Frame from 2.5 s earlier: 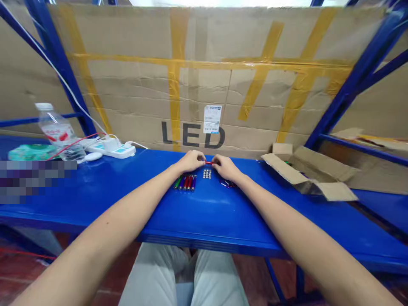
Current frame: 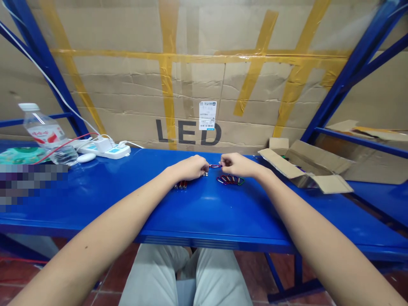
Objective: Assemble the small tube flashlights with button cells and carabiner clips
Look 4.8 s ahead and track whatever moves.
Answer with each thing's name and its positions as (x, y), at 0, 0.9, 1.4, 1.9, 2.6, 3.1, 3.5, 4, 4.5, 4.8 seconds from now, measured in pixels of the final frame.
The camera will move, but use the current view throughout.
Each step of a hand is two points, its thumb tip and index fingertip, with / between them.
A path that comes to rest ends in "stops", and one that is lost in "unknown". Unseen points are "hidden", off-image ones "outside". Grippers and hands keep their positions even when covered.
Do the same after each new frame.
purple tube flashlight: (222, 162) (214, 167) (213, 163) (215, 162) (216, 161) (217, 162) (217, 162) (216, 162) stops
left hand: (203, 171)/(207, 175) (199, 178)/(197, 180) (213, 161)/(213, 161) (212, 162)/(217, 163) (204, 177)/(207, 181) (208, 160)/(211, 161) (213, 160)/(216, 161) (216, 160)/(221, 161) (215, 161)/(221, 158) (202, 158)/(204, 159)
right hand: (226, 170)/(225, 169) (218, 173)/(215, 172) (216, 169)/(215, 168) (217, 166)/(214, 166) (219, 165)/(213, 165) (221, 167)/(216, 167) (219, 168)/(215, 168) (215, 167)/(213, 167) stops

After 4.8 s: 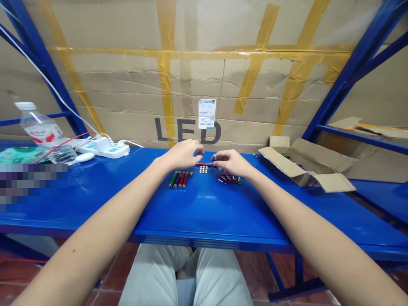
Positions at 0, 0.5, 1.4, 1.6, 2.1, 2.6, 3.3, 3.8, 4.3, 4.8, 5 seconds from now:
purple tube flashlight: (214, 158) (211, 162) (215, 157) (213, 155) (214, 156) (216, 158) (214, 157) (214, 156) (215, 161) (209, 154) (208, 152)
left hand: (201, 157)/(203, 158) (197, 165)/(197, 169) (210, 155)/(210, 157) (210, 155)/(210, 158) (211, 154)/(211, 156) (210, 155)/(211, 157) (212, 154)/(212, 157) (212, 153)/(214, 154) (218, 174)/(221, 155) (214, 166)/(212, 146) (213, 164)/(210, 143)
right hand: (213, 164)/(212, 164) (214, 166)/(210, 167) (214, 159)/(216, 160) (213, 157)/(215, 163) (211, 160)/(216, 160) (208, 162)/(215, 156) (214, 156)/(217, 163) (212, 153)/(215, 160) (211, 150)/(216, 153) (220, 170)/(222, 173) (222, 180)/(223, 183)

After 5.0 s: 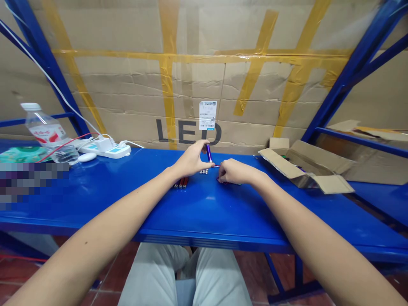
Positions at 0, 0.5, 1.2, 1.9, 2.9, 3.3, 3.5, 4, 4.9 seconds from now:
purple tube flashlight: (208, 153) (201, 147) (201, 152) (206, 152) (211, 153) (211, 155) (209, 155) (208, 160) (212, 156)
end cap with carabiner clip: (219, 179) (218, 161) (209, 154) (213, 154) (216, 153) (216, 156) hidden hidden hidden
left hand: (214, 164)/(211, 144) (205, 157)/(205, 140) (208, 155)/(205, 149) (210, 152)/(209, 149) (210, 153)/(214, 150) (209, 155)/(208, 150) (208, 157)/(206, 153) (212, 164)/(215, 155) (197, 135)/(209, 142)
right hand: (223, 181)/(223, 184) (220, 164)/(220, 165) (211, 161)/(205, 155) (214, 159)/(210, 156) (214, 156)/(212, 153) (216, 157)/(215, 154) (217, 163)/(213, 158) (213, 162)/(209, 159) (216, 159)/(216, 161)

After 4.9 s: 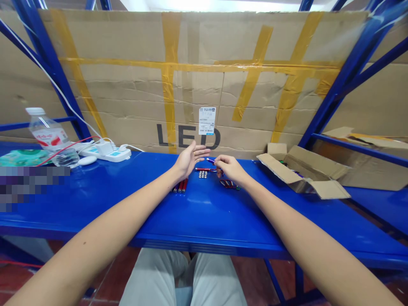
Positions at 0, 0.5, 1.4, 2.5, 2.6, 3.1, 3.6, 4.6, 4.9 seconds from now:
purple tube flashlight: (211, 161) (204, 167) (205, 166) (203, 164) (203, 164) (205, 162) (206, 162) (204, 164) (208, 161)
left hand: (196, 140)/(208, 147) (188, 137)/(207, 146) (173, 131)/(196, 140) (180, 132)/(203, 143) (180, 132)/(202, 142) (181, 134)/(203, 143) (181, 134)/(203, 144) (207, 154)/(207, 158) (208, 164)/(208, 163)
right hand: (215, 163)/(215, 166) (209, 168)/(209, 172) (210, 166)/(209, 170) (209, 168)/(207, 169) (209, 168)/(207, 169) (210, 164)/(210, 167) (211, 164)/(212, 170) (210, 162)/(215, 171) (211, 164)/(211, 166)

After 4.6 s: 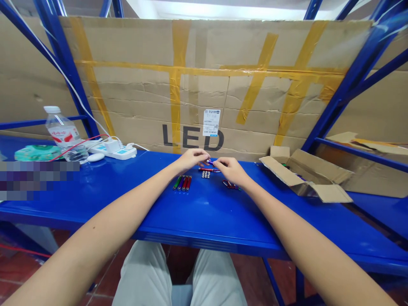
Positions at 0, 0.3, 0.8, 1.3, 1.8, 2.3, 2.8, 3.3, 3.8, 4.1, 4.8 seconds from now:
red tube flashlight: (188, 183) (188, 183) (188, 183) (188, 183) (188, 183) (188, 183) (188, 183) (188, 183) (189, 183) (194, 185) (222, 168)
left hand: (211, 154)/(210, 158) (211, 163)/(211, 163) (204, 160)/(205, 159) (205, 161)/(205, 161) (205, 164)/(202, 166) (205, 165)/(204, 168) (204, 167)/(204, 168) (196, 165)/(197, 166) (191, 173)/(192, 175) (191, 175)/(192, 176) (205, 174)/(208, 177)
right hand: (214, 162)/(218, 170) (215, 164)/(215, 167) (220, 164)/(215, 163) (219, 165)/(214, 163) (217, 167)/(214, 169) (216, 170)/(213, 170) (216, 170)/(214, 169) (216, 166)/(210, 165) (196, 184)/(187, 184) (196, 191)/(198, 194) (223, 174)/(223, 173)

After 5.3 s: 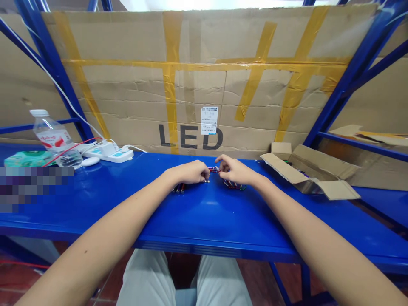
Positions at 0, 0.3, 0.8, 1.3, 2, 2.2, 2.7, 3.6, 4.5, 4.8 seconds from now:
red tube flashlight: (220, 168) (217, 171) (216, 173) (216, 170) (217, 169) (217, 169) (217, 169) (216, 166) (215, 167) (216, 161)
left hand: (203, 180)/(208, 183) (201, 182)/(201, 184) (203, 177)/(204, 178) (215, 165)/(219, 167) (206, 181)/(209, 183) (206, 181)/(208, 184) (213, 166)/(216, 167) (206, 158)/(209, 160) (213, 164)/(214, 166) (214, 156)/(213, 159)
right hand: (222, 175)/(215, 166) (221, 178)/(217, 178) (220, 181)/(214, 181) (217, 171)/(213, 171) (219, 171)/(213, 171) (218, 172)/(214, 171) (217, 173)/(215, 174) (215, 171)/(214, 172) (215, 169)/(213, 172) (215, 166)/(213, 160)

